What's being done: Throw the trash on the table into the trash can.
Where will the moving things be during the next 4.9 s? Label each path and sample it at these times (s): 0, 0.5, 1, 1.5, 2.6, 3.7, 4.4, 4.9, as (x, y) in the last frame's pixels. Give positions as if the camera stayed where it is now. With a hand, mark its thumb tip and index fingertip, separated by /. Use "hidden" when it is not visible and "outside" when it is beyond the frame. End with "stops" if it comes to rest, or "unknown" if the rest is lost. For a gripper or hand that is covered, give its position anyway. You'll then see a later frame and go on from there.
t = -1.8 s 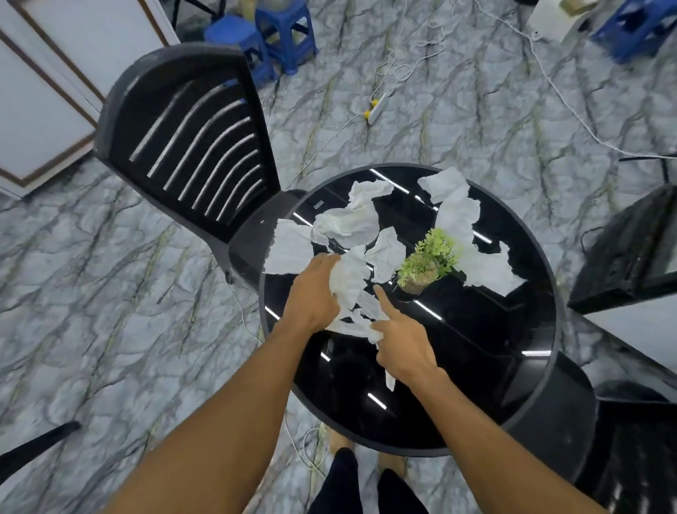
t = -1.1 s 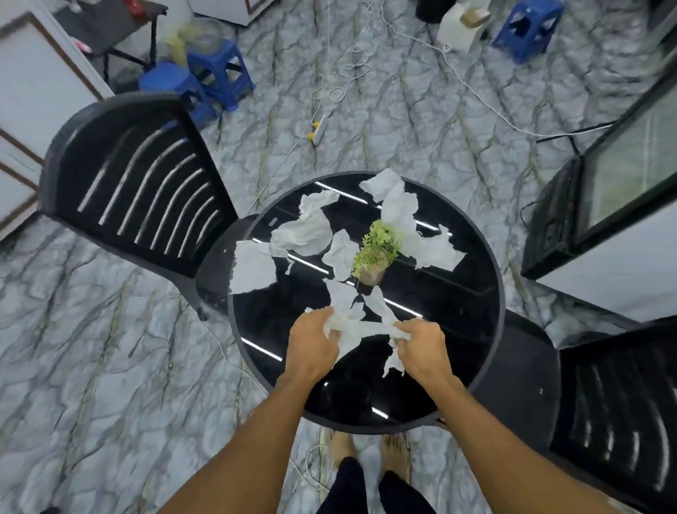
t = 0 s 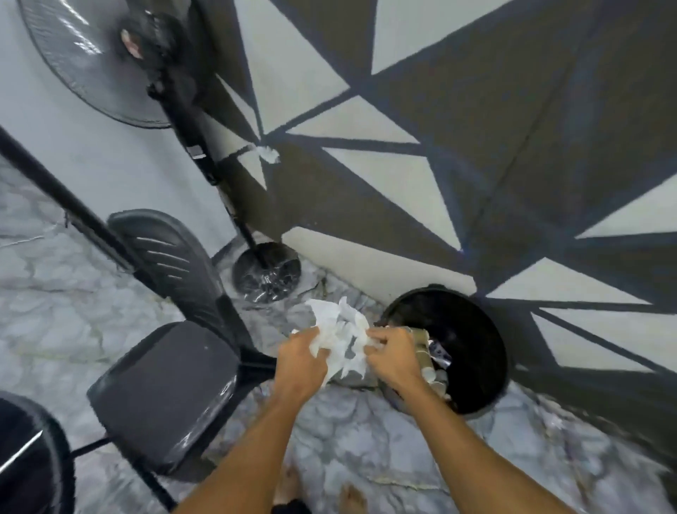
bunch of torn white tissues: (341, 335) (439, 334) (453, 336) (447, 344) (452, 305) hidden hidden hidden
left hand: (327, 348)/(316, 332) (422, 335)/(418, 322) (444, 341)/(445, 327) (438, 346)/(439, 337) (420, 311)/(415, 297) outside outside outside
right hand: (371, 350)/(368, 338) (458, 364)/(458, 356) (458, 355)/(462, 354) (452, 355)/(455, 352) (461, 320)/(455, 316) outside outside outside

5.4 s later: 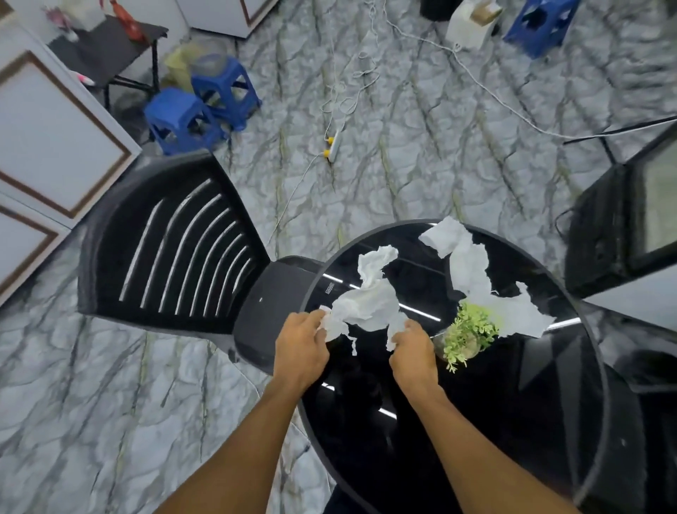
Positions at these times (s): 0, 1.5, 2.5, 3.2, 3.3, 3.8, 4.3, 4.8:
bunch of crumpled white tissues: (365, 305) (456, 247) (516, 297) (496, 294) (506, 291) (644, 361) outside outside
left hand: (319, 330)/(325, 317) (444, 248)/(447, 218) (503, 280)/(522, 269) (480, 277)/(490, 269) (493, 276)/(504, 266) (620, 349)/(632, 328) outside outside
right hand: (406, 358)/(396, 344) (474, 288)/(460, 283) (562, 314)/(551, 303) (557, 350)/(540, 338) (562, 350)/(543, 338) outside outside outside

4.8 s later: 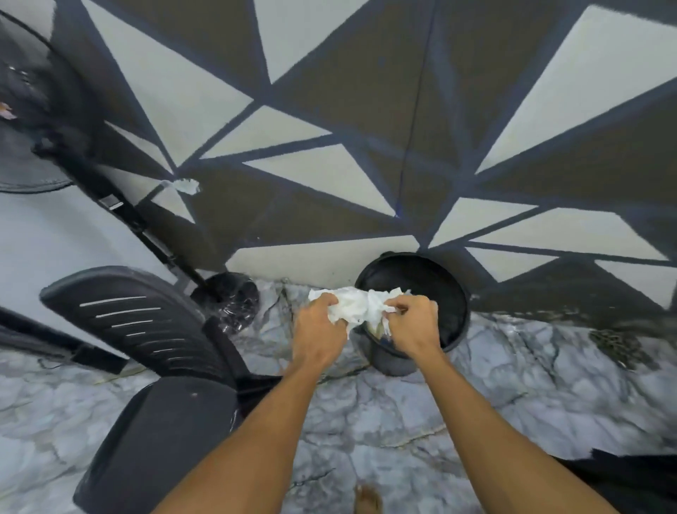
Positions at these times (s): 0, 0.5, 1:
bunch of crumpled white tissues: (358, 305) (405, 257) (414, 276)
left hand: (343, 320)/(338, 303) (391, 266)/(393, 254) (404, 280)/(406, 271)
right hand: (392, 316)/(386, 309) (423, 270)/(423, 264) (425, 290)/(426, 286)

